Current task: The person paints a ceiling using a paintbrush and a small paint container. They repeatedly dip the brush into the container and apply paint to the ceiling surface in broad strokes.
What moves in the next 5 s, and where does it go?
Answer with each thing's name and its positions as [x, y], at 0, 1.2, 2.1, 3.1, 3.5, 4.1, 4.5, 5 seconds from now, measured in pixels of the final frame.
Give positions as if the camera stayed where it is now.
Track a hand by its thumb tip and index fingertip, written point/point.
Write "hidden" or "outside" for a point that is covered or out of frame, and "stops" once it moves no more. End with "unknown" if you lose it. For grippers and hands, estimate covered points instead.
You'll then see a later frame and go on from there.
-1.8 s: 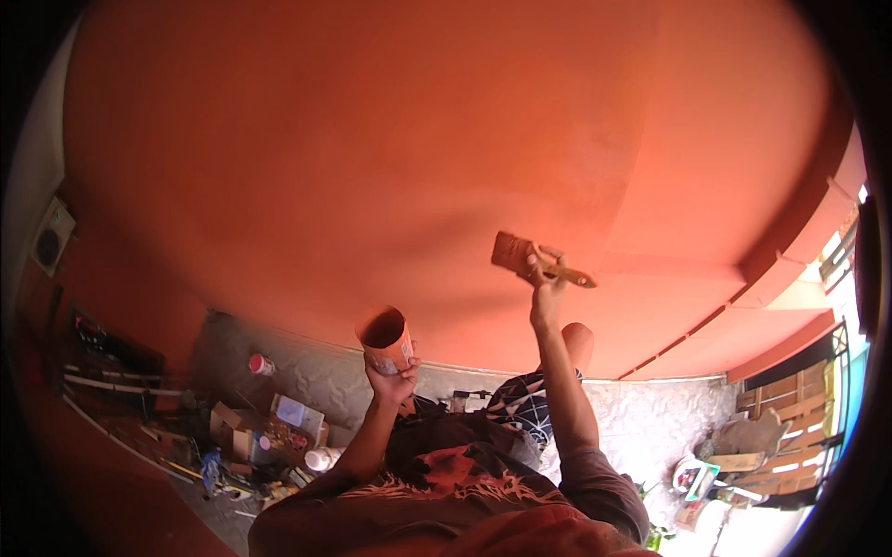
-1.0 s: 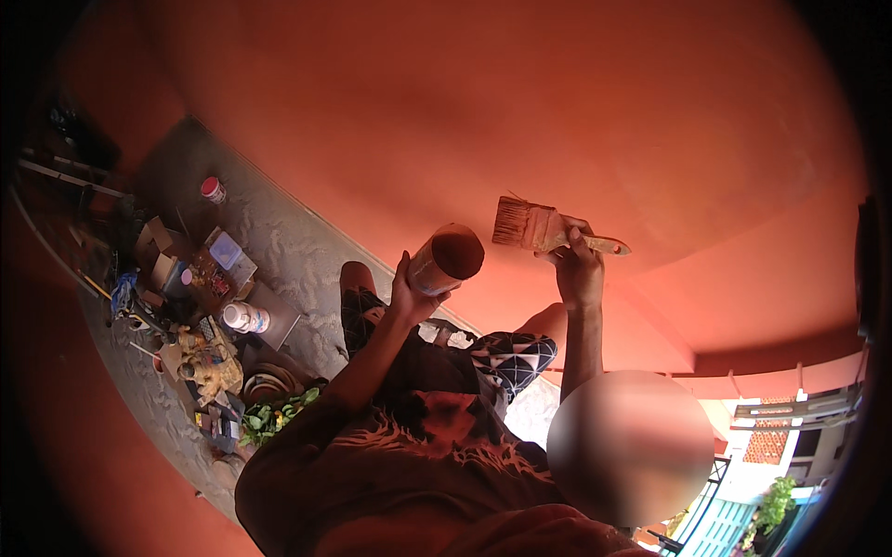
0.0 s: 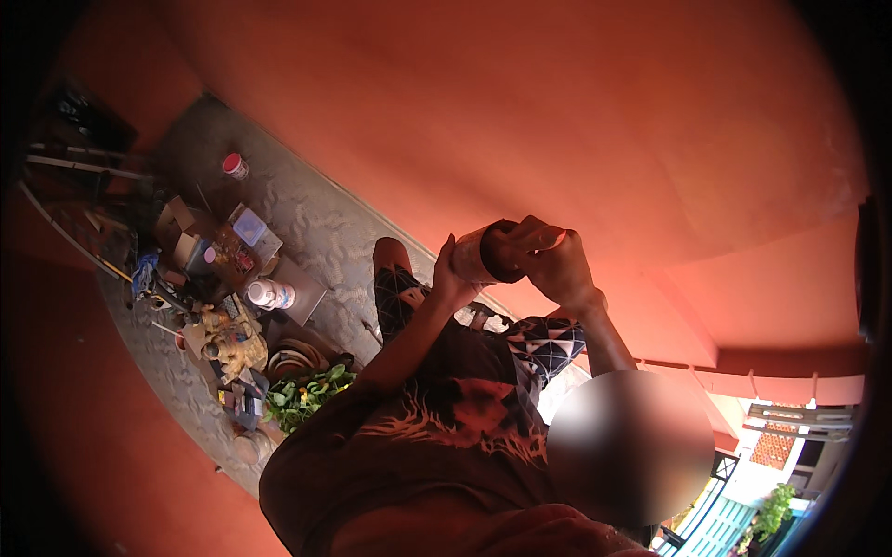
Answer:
wooden-handled paintbrush: [519, 246] [547, 222] [545, 215] [542, 220] [545, 214] [565, 223] [570, 234] [568, 236]
small paint container: [484, 255] [501, 229] [503, 222] [504, 224] [507, 227] [503, 227] [507, 231] [511, 232]
left hand: [447, 230]/[490, 225] [463, 210]/[498, 208] stops
right hand: [513, 241]/[515, 240] [545, 218]/[546, 216] [528, 218]/[542, 211] [523, 222]/[539, 211] [524, 231]/[540, 223] [573, 221]/[577, 216] [563, 230]/[562, 238] [559, 230]/[560, 222]

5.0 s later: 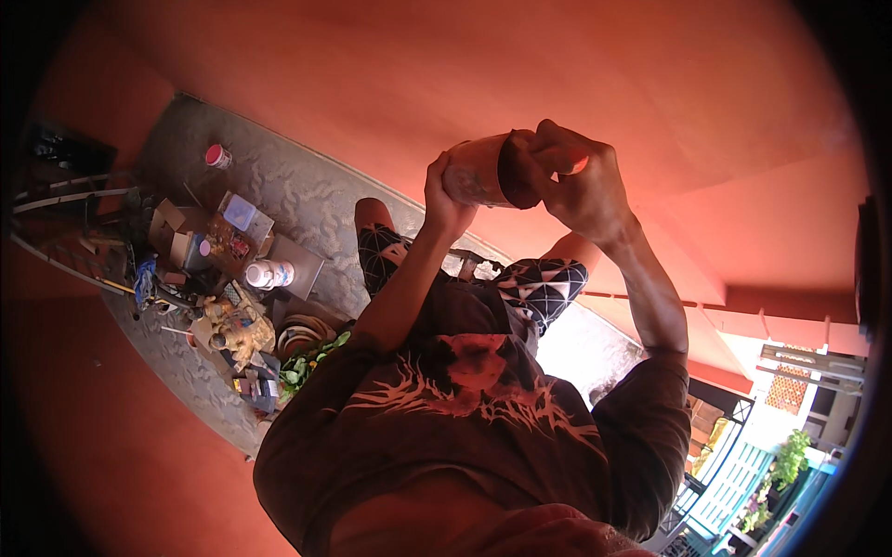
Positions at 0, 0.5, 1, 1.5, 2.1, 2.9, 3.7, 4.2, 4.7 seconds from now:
wooden-handled paintbrush: [541, 163] [541, 156] [544, 180] [546, 184] [557, 157] [559, 164] [558, 136] [568, 107] [562, 111]
small paint container: [488, 171] [494, 171] [493, 184] [490, 191] [476, 169] [472, 165] [473, 159] [483, 128] [509, 138]
left hand: [436, 154]/[475, 142] [442, 154]/[477, 153] [447, 159]/[484, 161] [452, 164]/[488, 167] [436, 156]/[472, 153] [430, 151]/[471, 150] [441, 136]/[482, 132] [453, 105]/[493, 103] [480, 96]/[527, 105]
right hand: [529, 158]/[529, 149] [547, 167]/[546, 162] [553, 201]/[548, 196] [559, 195]/[552, 195] [569, 145]/[573, 145] [588, 161]/[588, 166] [575, 129]/[578, 134] [601, 105]/[599, 111] [598, 122]/[592, 125]

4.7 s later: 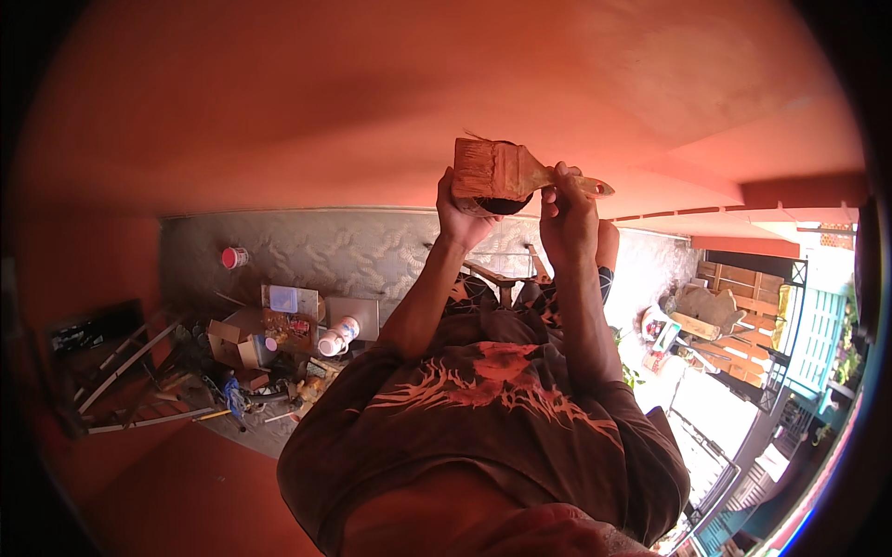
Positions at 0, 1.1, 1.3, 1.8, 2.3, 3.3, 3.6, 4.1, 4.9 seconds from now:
wooden-handled paintbrush: [524, 173] [522, 214] [506, 213] [503, 218] [485, 221] [462, 216] [460, 216] [492, 213] [507, 230]
small paint container: [488, 196] [488, 213] [473, 212] [475, 211] [459, 215] [444, 207] [443, 207] [474, 204] [492, 225]
left hand: [442, 167]/[488, 153] [479, 171]/[512, 178] [471, 172]/[501, 180] [468, 166]/[508, 175] [451, 176]/[491, 177] [445, 179]/[473, 176] [447, 180]/[473, 180] [471, 173]/[509, 186] [484, 201]/[509, 207]
right hand: [561, 169]/[557, 172] [478, 311]/[497, 314] [541, 295]/[544, 293] [529, 357]/[529, 358] [531, 351]/[533, 354] [533, 339]/[538, 343] [528, 341]/[535, 347] [527, 342]/[533, 347] [529, 348]/[541, 348]

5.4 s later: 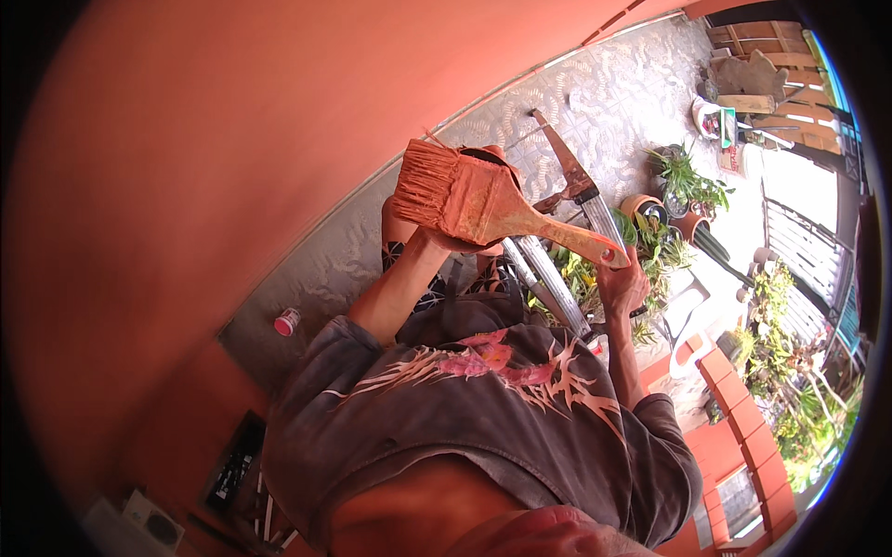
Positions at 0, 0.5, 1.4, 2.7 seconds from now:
wooden-handled paintbrush: [502, 205] [500, 222] [464, 191] outside
small paint container: [471, 212] [467, 235] [440, 224] [329, 161]
left hand: [448, 182]/[502, 166] [454, 202]/[501, 194] [412, 201]/[467, 195] [304, 182]/[343, 144]
right hand: [603, 256]/[621, 251] [601, 243]/[618, 240] [599, 229]/[621, 202] outside

